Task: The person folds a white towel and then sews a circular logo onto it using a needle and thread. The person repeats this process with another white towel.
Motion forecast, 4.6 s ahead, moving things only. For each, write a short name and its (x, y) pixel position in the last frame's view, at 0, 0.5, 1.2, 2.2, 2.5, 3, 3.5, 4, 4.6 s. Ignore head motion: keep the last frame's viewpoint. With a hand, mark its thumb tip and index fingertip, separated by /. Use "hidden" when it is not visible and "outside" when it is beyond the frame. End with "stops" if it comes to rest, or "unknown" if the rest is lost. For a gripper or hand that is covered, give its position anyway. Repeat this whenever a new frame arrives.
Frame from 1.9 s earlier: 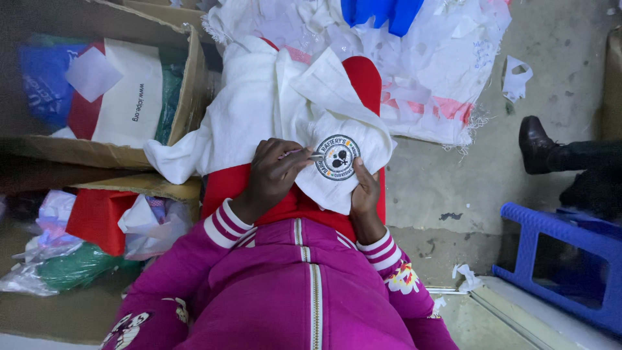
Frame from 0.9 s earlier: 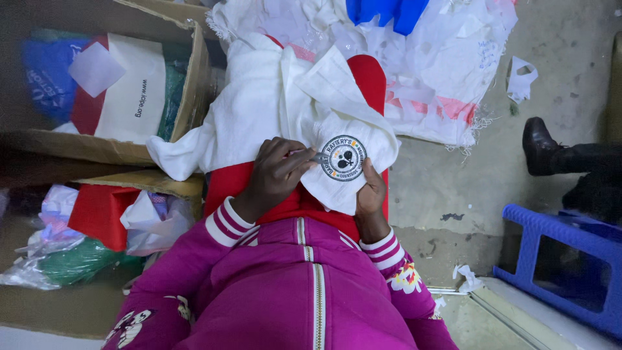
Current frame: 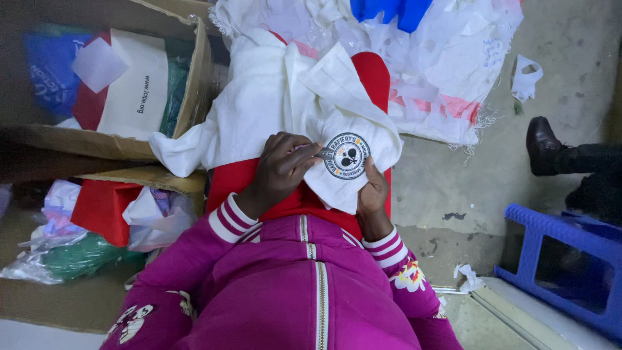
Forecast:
left hand: (319, 163)/(323, 153) (314, 160)/(318, 151) (313, 159)/(316, 146) (309, 157)/(315, 152) (311, 156)/(316, 150) (315, 161)/(320, 149) (314, 159)/(319, 147) (315, 158)/(318, 148) (311, 150)/(323, 146)
right hand: (372, 163)/(363, 144) (371, 163)/(354, 148) (371, 169)/(354, 152) (365, 172)/(350, 154) (360, 173)/(354, 149) (358, 174)/(356, 148) (355, 175)/(354, 151) (355, 175)/(356, 150) (349, 178)/(350, 151)

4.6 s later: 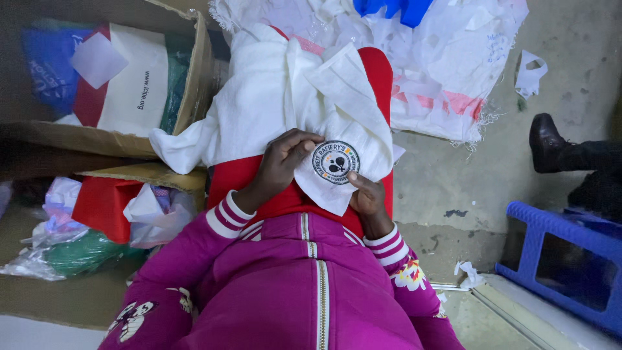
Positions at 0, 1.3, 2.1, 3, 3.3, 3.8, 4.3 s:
small metal thread snips: hidden (323, 145) (331, 153) (328, 154) (329, 154) (331, 156) (333, 159)
left hand: (313, 148)/(324, 144) (320, 154)/(326, 141) (328, 166)/(335, 153) (327, 165)/(333, 154) (325, 163)/(332, 154) (332, 174)/(338, 160) (332, 173)/(336, 165)
right hand: (351, 176)/(351, 149) (352, 177)/(354, 147) (370, 156)/(373, 136) (364, 156)/(373, 137) stops

